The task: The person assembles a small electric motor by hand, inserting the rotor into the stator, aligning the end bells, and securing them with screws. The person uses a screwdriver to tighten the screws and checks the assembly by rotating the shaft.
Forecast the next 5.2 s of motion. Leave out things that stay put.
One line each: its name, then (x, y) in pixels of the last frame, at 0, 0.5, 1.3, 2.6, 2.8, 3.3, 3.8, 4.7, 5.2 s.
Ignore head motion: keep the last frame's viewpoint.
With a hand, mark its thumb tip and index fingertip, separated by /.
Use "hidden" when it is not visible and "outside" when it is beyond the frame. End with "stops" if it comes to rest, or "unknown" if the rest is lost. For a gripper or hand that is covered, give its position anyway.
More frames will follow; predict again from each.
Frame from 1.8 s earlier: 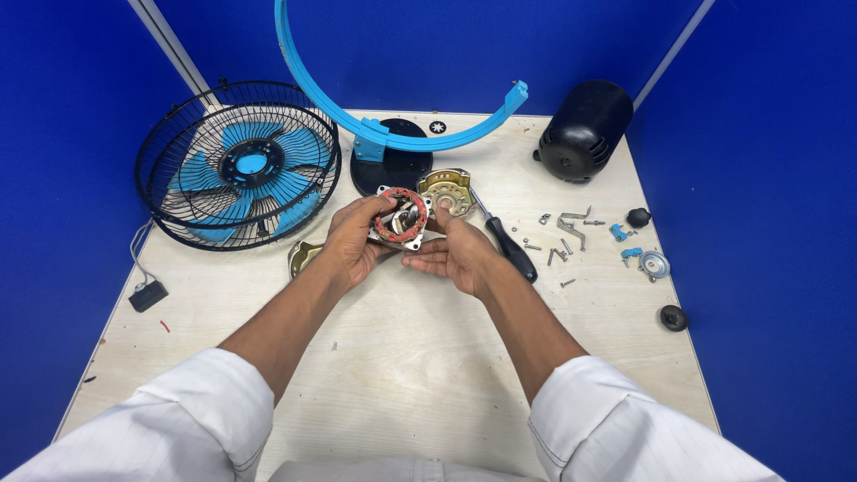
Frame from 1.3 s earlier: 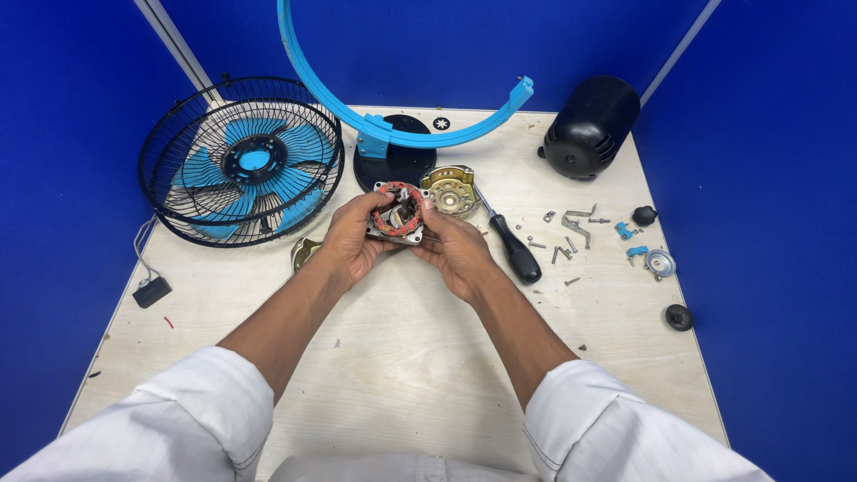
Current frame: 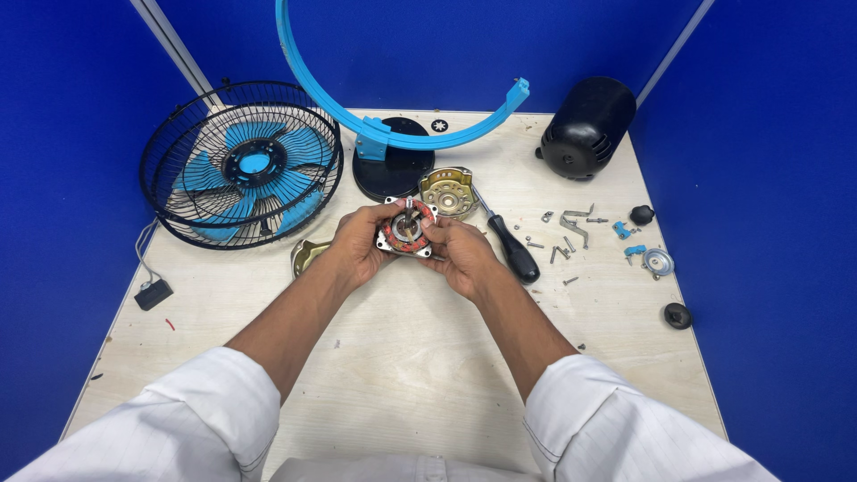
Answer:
motor stator with red windings: (407, 226) (407, 227) (412, 244) (413, 237) (408, 234) (423, 243) (419, 246) (409, 252) (402, 255)
rotor with steel shaft: (407, 225) (406, 224) (412, 238) (420, 238) (425, 236) (442, 248) stops
brass motor end bell: (308, 256) (308, 256) (308, 256) (308, 256) (308, 256) (308, 256) (308, 256) (310, 274) (306, 278)
left hand: (398, 201)/(406, 209) (393, 198)/(404, 208) (412, 208)/(416, 222) (417, 223)/(409, 230) (423, 224)/(404, 227) (431, 250)/(420, 238) (425, 260)/(395, 230) (312, 268)/(296, 267) (313, 273)/(308, 265)
right hand: (425, 221)/(416, 219) (425, 217)/(419, 215) (423, 207)/(414, 212) (446, 211)/(428, 223) (454, 203)/(433, 224) (445, 260)/(443, 248) (439, 258)/(441, 242) (384, 240)/(373, 231) (359, 278)/(341, 260)

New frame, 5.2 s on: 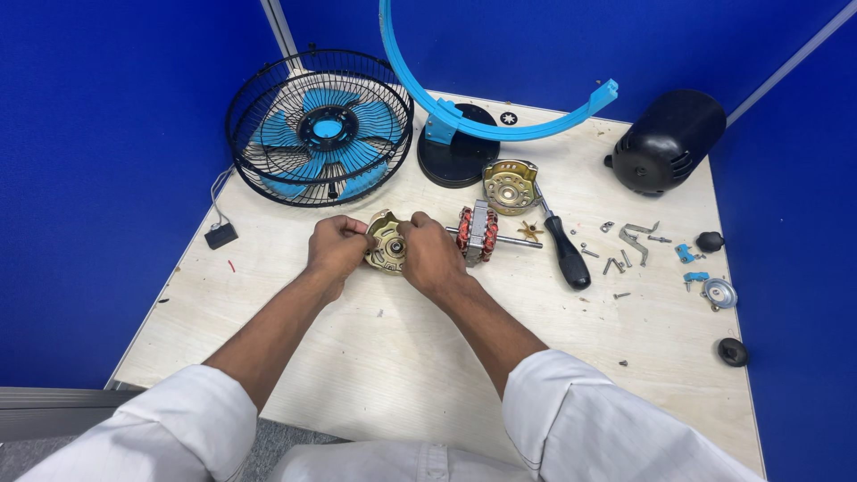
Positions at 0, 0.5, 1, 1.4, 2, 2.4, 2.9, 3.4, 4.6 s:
motor stator with red windings: (477, 232) (477, 232) (477, 232) (488, 233) (488, 233) (490, 234) (490, 235) (497, 238) (487, 239)
brass motor end bell: (387, 244) (393, 244) (424, 244) (424, 244) (424, 244) (424, 244) (424, 244) (424, 244) (456, 227)
brass star washer: hidden (409, 211) (447, 202) (446, 225) (443, 227) (457, 227) hidden hidden hidden
left hand: (373, 242)/(369, 234) (369, 243)/(364, 221) (451, 217)/(451, 195) (443, 238)/(444, 223) (439, 235)/(441, 225) (452, 238)/(452, 226) (462, 242)/(465, 229) (445, 234)/(455, 214) (442, 226)/(431, 217)
right hand: (416, 255)/(401, 235) (406, 219)/(409, 209) (461, 203)/(457, 204) (513, 248)/(508, 227) (515, 248)/(503, 235) (507, 244)/(502, 232) stops

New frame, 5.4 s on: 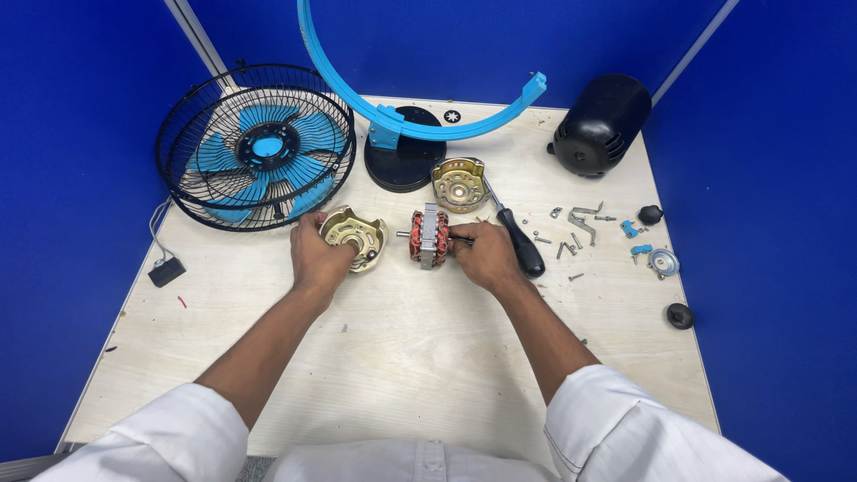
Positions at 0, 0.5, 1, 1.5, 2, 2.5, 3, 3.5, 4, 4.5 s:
brass motor end bell: (354, 240) (333, 249) stops
small round metal bushing: (371, 254) hidden hidden hidden hidden hidden (374, 241) (404, 238) stops
left hand: (353, 251)/(326, 219) (370, 267)/(375, 265) (364, 277)/(374, 272) (360, 276)/(357, 277) (344, 264)/(342, 243) (346, 268)/(344, 253) (362, 244)/(358, 232) (391, 240)/(394, 231) (383, 243)/(392, 217) (389, 241)/(395, 229)

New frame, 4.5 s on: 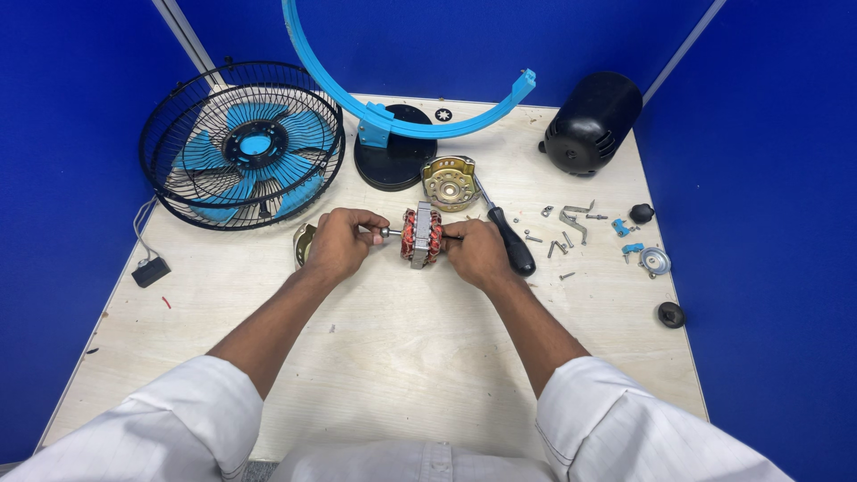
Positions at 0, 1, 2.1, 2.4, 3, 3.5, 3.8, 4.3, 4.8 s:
brass star washer: hidden hidden (476, 229) (485, 231) (483, 233) (481, 235) (466, 239) (440, 240) hidden
left hand: (379, 240)/(385, 228) (397, 248)/(397, 227) (427, 261)/(406, 199) (426, 265)/(407, 198) (405, 259)/(397, 205) (389, 249)/(396, 219) (389, 244)/(395, 227) stops
right hand: (450, 244)/(438, 234) (440, 245)/(433, 236) (485, 237)/(476, 224) (487, 240)/(486, 229) (485, 245)/(486, 232) (483, 246)/(483, 234) (465, 250)/(467, 238) (444, 243)/(444, 228) (443, 237)/(440, 210)

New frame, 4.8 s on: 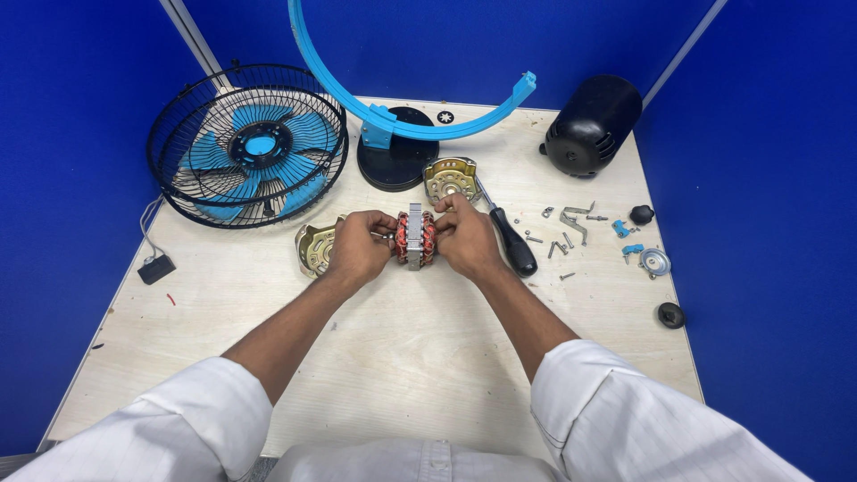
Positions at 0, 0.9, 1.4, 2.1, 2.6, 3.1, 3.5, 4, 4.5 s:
motor stator with red windings: (415, 236) (412, 236) (412, 235) (414, 233) (417, 234) (426, 216) (419, 218) (416, 216) (413, 225)
rotor with steel shaft: (431, 237) (433, 237) (431, 239) (432, 241) (436, 240) (425, 216) (437, 225) (435, 225) (432, 238)
brass motor end bell: (319, 246) (319, 246) (340, 250) (362, 235) (366, 233) (359, 213) (385, 217) (383, 216) (385, 231)
small round metal bushing: (391, 237) (386, 237) (386, 237) (387, 234) (393, 223) (400, 210) hidden hidden hidden
left hand: (391, 246)/(395, 229) (333, 229)/(333, 212) (325, 255)/(310, 247) (358, 237)/(340, 227) (365, 245)/(346, 216) (361, 225)/(331, 199) (396, 232)/(389, 201) (397, 241)/(379, 194) (401, 259)/(396, 193)
right hand: (443, 237)/(439, 211) (442, 248)/(438, 215) (409, 281)/(429, 205) (405, 278)/(433, 208) (409, 277)/(433, 210) (413, 257)/(439, 203) (407, 259)/(432, 208) (405, 261)/(423, 208) (407, 276)/(412, 221)

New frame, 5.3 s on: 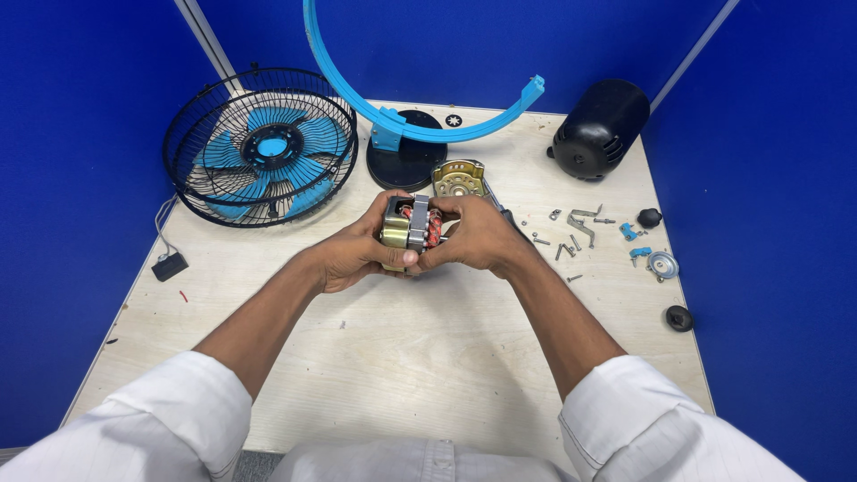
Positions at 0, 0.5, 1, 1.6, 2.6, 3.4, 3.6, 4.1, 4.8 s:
motor stator with red windings: (422, 225) (424, 226) (420, 220) (414, 218) (397, 233) (390, 238) stops
rotor with steel shaft: (443, 237) (444, 236) (442, 229) hidden (399, 225) (391, 229) stops
brass motor end bell: (396, 228) (398, 226) (393, 223) (388, 222) (392, 261) (389, 266) stops
brass motor end bell: (459, 182) (459, 182) (459, 182) (459, 182) (459, 182) (441, 214) (439, 223) (432, 219) (411, 233)
left hand: (414, 262)/(407, 191) (418, 270)/(411, 185) (412, 263)/(410, 185) (416, 249)/(407, 182) (384, 227)/(397, 223) (374, 231)/(391, 226) stops
right hand: (423, 274)/(425, 220) (425, 274)/(421, 223) (422, 267)/(428, 221) (420, 263)/(432, 232) (462, 224)/(463, 201) (456, 229)/(484, 217) (457, 235)/(475, 225) (448, 242)/(459, 217) (413, 226)/(424, 219)

